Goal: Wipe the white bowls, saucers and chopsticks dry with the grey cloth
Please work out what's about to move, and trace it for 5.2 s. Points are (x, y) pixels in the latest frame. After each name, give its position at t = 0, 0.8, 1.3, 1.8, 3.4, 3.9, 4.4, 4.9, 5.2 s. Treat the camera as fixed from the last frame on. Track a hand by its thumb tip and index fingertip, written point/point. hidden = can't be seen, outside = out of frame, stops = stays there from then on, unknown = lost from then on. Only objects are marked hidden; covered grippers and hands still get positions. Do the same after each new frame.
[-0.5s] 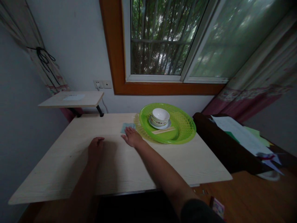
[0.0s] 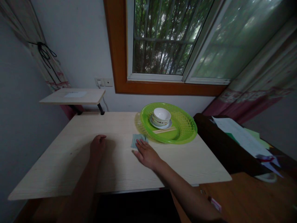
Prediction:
grey-blue cloth: (138, 141) (124, 121) (134, 129) (137, 136) (131, 131) (110, 144) (142, 134) (121, 128) (125, 142)
left hand: (104, 138)/(106, 137) (103, 139)/(106, 137) (105, 139)/(107, 137) (140, 146)/(143, 139) (139, 139)/(139, 135) (116, 154)/(117, 147) (146, 143)/(149, 137) (127, 134)/(128, 130) (129, 154)/(131, 146)
right hand: (135, 153)/(135, 144) (119, 127)/(121, 123) (130, 137)/(132, 131) (153, 145)/(147, 145) unknown

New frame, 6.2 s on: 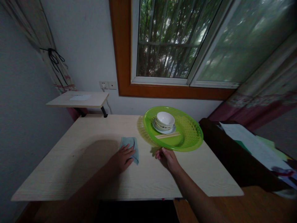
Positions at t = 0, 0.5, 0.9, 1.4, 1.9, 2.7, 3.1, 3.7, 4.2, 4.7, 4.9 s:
grey-blue cloth: (129, 147) (144, 151) (112, 141) (130, 144) (134, 145) (140, 146) (145, 142) (135, 130) (137, 122) (145, 141) (144, 145)
left hand: (132, 160)/(137, 152) (148, 163)/(152, 156) (114, 150)/(117, 145) (132, 156)/(135, 148) unknown
right hand: (162, 149)/(156, 154) (162, 149)/(156, 154) (162, 149)/(156, 155) (160, 150)/(155, 155) (159, 150)/(155, 156) (160, 150)/(155, 155) (157, 154)/(152, 155) (133, 143)/(134, 137) (131, 131)/(135, 125) (141, 155)/(143, 146) (141, 161)/(141, 151)

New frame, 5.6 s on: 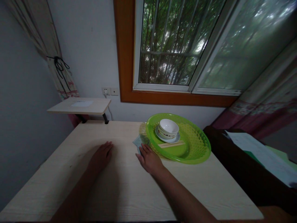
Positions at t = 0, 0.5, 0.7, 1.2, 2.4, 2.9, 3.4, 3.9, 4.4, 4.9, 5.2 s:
grey-blue cloth: (141, 143) (150, 156) (145, 151) (141, 141) (141, 145) (116, 136) (150, 166) (134, 144) (112, 163) (142, 154) (121, 135)
left hand: (110, 151)/(113, 146) (110, 151)/(113, 146) (110, 151)/(113, 145) (111, 151)/(113, 146) (146, 156)/(148, 148) (120, 144)/(124, 140) (152, 181)/(157, 173) (135, 152)/(137, 148) (109, 175)/(113, 164) (148, 165)/(148, 156) (126, 139)/(125, 135)
right hand: (138, 155)/(139, 148) (149, 173)/(148, 164) (144, 165)/(143, 156) (140, 152)/(140, 146) (158, 161)/(152, 160) (158, 164)/(153, 165) (168, 172)/(160, 164) (166, 169)/(160, 165) (164, 167)/(159, 165) stops

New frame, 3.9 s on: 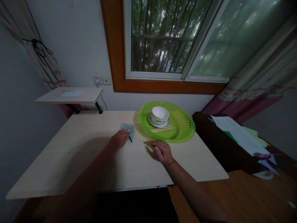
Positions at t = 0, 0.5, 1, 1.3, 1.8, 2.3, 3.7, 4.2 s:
grey-blue cloth: (128, 131) (108, 147) (136, 138) (115, 123) (124, 122) (131, 139) (144, 142) (135, 153)
left hand: (129, 137)/(131, 134) (106, 157)/(109, 148) (141, 147)/(141, 140) (121, 126)/(119, 123) (129, 125)/(128, 122) (129, 149)/(134, 143) (142, 150)/(149, 145) (130, 157)/(138, 151)
right hand: (155, 148)/(150, 145) (154, 146)/(150, 146) (154, 146)/(150, 146) (153, 146)/(149, 146) (153, 146)/(149, 145) (155, 144)/(151, 145) (157, 144)/(155, 149) (148, 154)/(143, 149)

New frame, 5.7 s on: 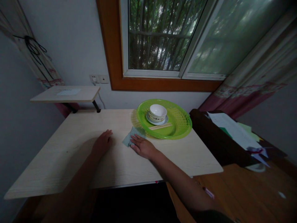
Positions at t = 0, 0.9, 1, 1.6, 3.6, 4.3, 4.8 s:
grey-blue cloth: (133, 137) (137, 139) (138, 140) (103, 134) hidden (131, 143) (129, 142)
left hand: (110, 138)/(113, 134) (146, 150)/(148, 142) (141, 151)/(145, 145) (105, 145)/(109, 139) unknown
right hand: (132, 148)/(130, 141) (153, 142)/(148, 139) (154, 142)/(149, 140) (154, 141)/(149, 143) (152, 141)/(148, 144) (144, 144)/(141, 143) (134, 139)/(132, 137)

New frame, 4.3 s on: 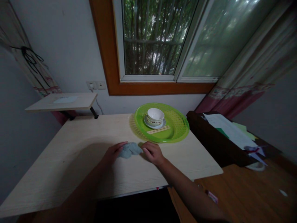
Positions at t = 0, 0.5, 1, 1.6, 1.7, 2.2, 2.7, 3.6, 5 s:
grey-blue cloth: (130, 149) (127, 148) (122, 144) (121, 146) (121, 147) (123, 138) (128, 133) (143, 119) (140, 122)
left hand: (123, 148)/(128, 143) (125, 145)/(127, 139) (114, 140)/(113, 135) (107, 147)/(111, 143) (108, 146)/(111, 143) (115, 148)/(116, 145) (121, 146)/(119, 144) (128, 129)/(125, 126) (139, 128)/(140, 121)
right hand: (143, 150)/(140, 149) (133, 145)/(131, 142) (131, 141)/(132, 135) (132, 145)/(131, 139) (130, 145)/(130, 138) (129, 129)/(129, 122) (133, 119)/(134, 113) (151, 111)/(149, 105) (142, 127)/(141, 123)

